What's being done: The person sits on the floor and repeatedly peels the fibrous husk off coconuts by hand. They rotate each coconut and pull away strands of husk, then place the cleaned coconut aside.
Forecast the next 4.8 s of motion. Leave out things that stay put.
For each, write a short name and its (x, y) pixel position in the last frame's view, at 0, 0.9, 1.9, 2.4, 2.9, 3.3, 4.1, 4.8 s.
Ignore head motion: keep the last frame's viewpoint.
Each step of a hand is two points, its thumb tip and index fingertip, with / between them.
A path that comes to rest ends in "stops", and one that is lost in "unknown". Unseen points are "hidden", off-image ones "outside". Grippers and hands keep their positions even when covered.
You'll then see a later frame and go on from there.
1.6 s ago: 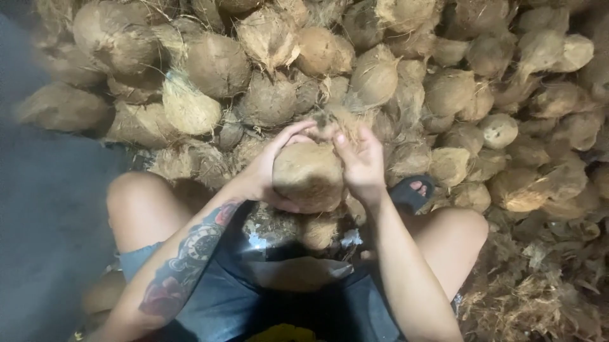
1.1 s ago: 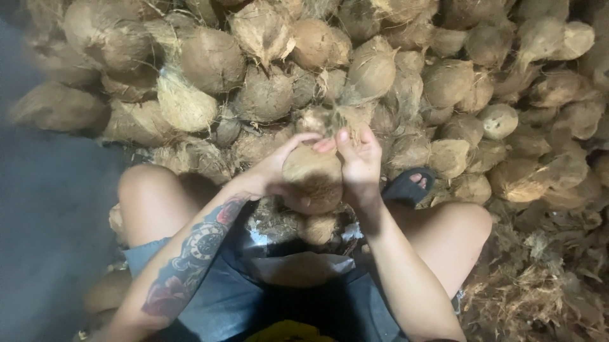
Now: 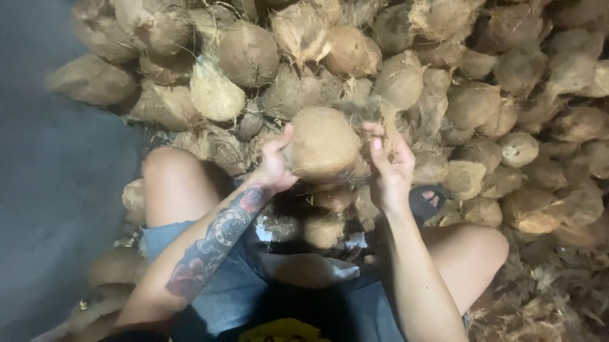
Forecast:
round brown dehusked coconut: (322, 144) (309, 136) (329, 154) (333, 170) (349, 171) (332, 162) (335, 169) (333, 187)
tuft of coconut husk fibers: (383, 118) (418, 130) (392, 150) (393, 133) (411, 127) (382, 134) (397, 144) (509, 144)
left hand: (293, 118)/(319, 120) (286, 108)/(306, 114) (302, 121)/(341, 128) (357, 144)/(338, 132) (336, 156)/(331, 141) (322, 130)/(339, 127) (333, 135)/(344, 139) (334, 178)/(348, 147)
right hand: (378, 137)/(375, 124) (408, 131)/(398, 138) (369, 151)/(396, 133) (413, 140)/(419, 122) (432, 135)/(424, 138) (356, 168)/(357, 139) (399, 142)/(388, 145) (512, 138)/(506, 135)

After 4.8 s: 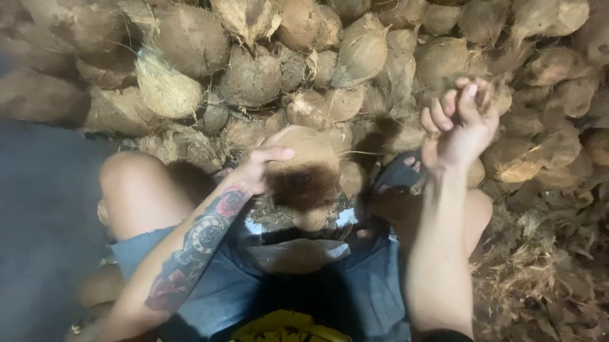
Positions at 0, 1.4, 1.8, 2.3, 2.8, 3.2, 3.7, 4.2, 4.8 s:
round brown dehusked coconut: (303, 167) (297, 172) (304, 178) (301, 151) (302, 160) (291, 155) (291, 163) (293, 166) (292, 159)
tuft of coconut husk fibers: (473, 93) (367, 151) (369, 151) (385, 148) (363, 145) (379, 131) (364, 132) (346, 138) (345, 135)
left hand: (300, 157)/(313, 123) (267, 171)/(323, 129) (271, 186)/(328, 137) (290, 151)/(307, 115) (295, 164)/(309, 119) (277, 175)/(300, 113) (282, 191)/(308, 126) (296, 199)/(306, 131) (299, 188)/(301, 123)
right hand: (475, 86)/(469, 84) (339, 177)/(324, 146) (350, 184)/(344, 179) (394, 177)/(385, 176) (323, 146)/(329, 144) (345, 133)/(342, 133) (342, 123)/(336, 129) (313, 144)/(321, 149) (310, 144)/(312, 141)

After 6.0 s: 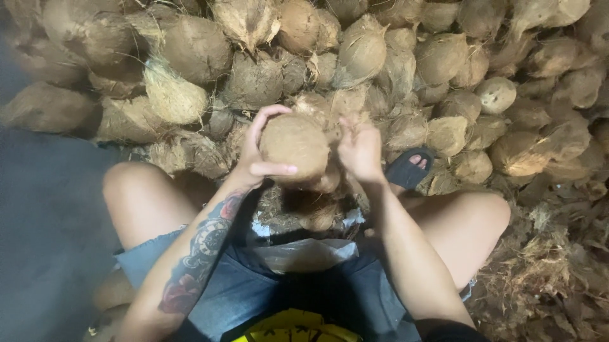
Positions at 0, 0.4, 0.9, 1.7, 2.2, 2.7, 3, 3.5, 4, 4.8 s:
round brown dehusked coconut: (294, 149) (288, 148) (287, 148) (287, 152) (278, 127) (287, 137) (276, 132) (272, 135) (273, 127) (274, 130)
tuft of coconut husk fibers: (357, 122) (348, 124) (375, 122) (360, 123) (367, 129) (359, 127) (352, 133) (345, 130) (341, 141) (348, 129)
left hand: (293, 170)/(287, 112) (280, 162)/(279, 102) (275, 164)/(283, 105) (281, 177)/(287, 110) (264, 107)/(260, 100) (287, 120)/(266, 114) (266, 112)/(256, 120) (257, 111)/(262, 110) (245, 105)/(265, 116) (240, 108)/(268, 119)
right hand: (342, 132)/(335, 139) (322, 131)/(319, 139) (329, 118)/(326, 120) (319, 123)/(319, 123) (314, 130)/(312, 116) (318, 121)/(323, 120) (321, 126)/(325, 124) (317, 129)/(317, 128) (333, 131)/(324, 136) (325, 126)/(321, 124)

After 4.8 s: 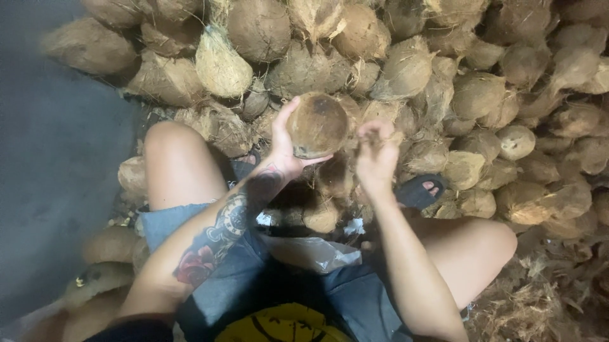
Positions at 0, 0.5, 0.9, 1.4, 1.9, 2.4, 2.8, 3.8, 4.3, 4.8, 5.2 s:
round brown dehusked coconut: (317, 125) (322, 127) (327, 128) (333, 129) (336, 130) (335, 128) (340, 133) (346, 136) stops
tuft of coconut husk fibers: (384, 142) (386, 147) (381, 162) (411, 149) (405, 145) (440, 146) (403, 141) (410, 139) (405, 142) (402, 134) (429, 144)
left hand: (296, 97)/(309, 114) (306, 96)/(303, 96) (307, 103)/(324, 116) (313, 99)/(316, 122) (325, 98)/(320, 123) (315, 95)/(327, 120) (325, 104)/(338, 120) (331, 111)/(351, 115) (322, 111)/(347, 114) (327, 117)/(348, 126) (324, 110)/(352, 117)
right hand: (362, 133)/(360, 131) (356, 133)/(357, 132) (334, 151)/(342, 131) (377, 132)/(385, 122) (387, 131)/(387, 129) (406, 129)/(418, 121) (372, 132)/(376, 138) (386, 133)/(389, 137) (376, 140)/(385, 126) (378, 152)/(378, 153) (397, 134)/(398, 131)

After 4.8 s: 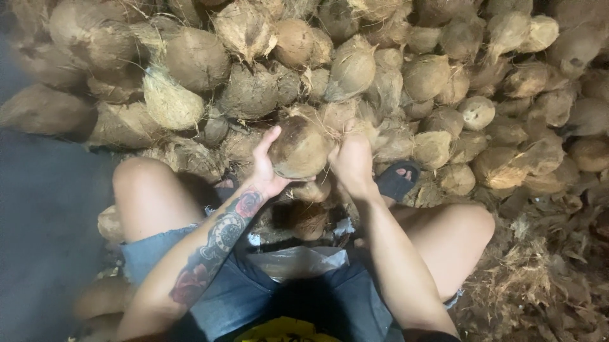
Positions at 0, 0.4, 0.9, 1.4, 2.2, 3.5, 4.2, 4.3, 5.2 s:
round brown dehusked coconut: (299, 144) (297, 142) (303, 157) (304, 150) (315, 144) (282, 134) (280, 139) (277, 138) (288, 138)
tuft of coconut husk fibers: (356, 128) (377, 131) (356, 138) (378, 131) (551, 252) hidden hidden hidden hidden
left hand: (275, 127)/(302, 131) (268, 121)/(301, 122) (279, 128)/(314, 139) (271, 121)/(304, 124) (294, 124)/(319, 120) (255, 108)/(282, 115) (253, 112)/(274, 118) (245, 111)/(268, 116) (269, 125)/(270, 118)
right hand: (339, 150)/(339, 151) (346, 129)/(347, 126) (330, 135)/(332, 139) (355, 123)/(359, 128) (556, 262)/(553, 260) (289, 149)/(289, 115) (328, 107)/(329, 117) (352, 102)/(355, 109) (317, 126)/(318, 131)

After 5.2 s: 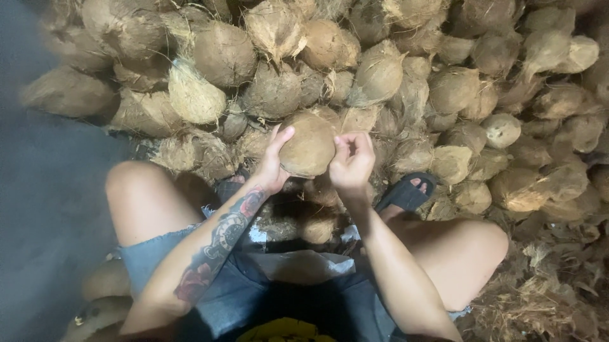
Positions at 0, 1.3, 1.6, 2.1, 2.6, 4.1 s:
round brown dehusked coconut: (307, 144) (310, 147) (307, 148) (317, 156) (347, 153) (309, 146)
left hand: (290, 131)/(290, 121) (286, 126)/(305, 125) (280, 125)/(305, 125) (299, 138)/(310, 130) (330, 137)/(354, 128) (305, 133)/(298, 113)
right hand: (338, 136)/(339, 141) (347, 128)/(347, 135) (372, 118)/(370, 120) (354, 138)/(355, 141) (578, 223)/(582, 228) (342, 140)/(335, 126)

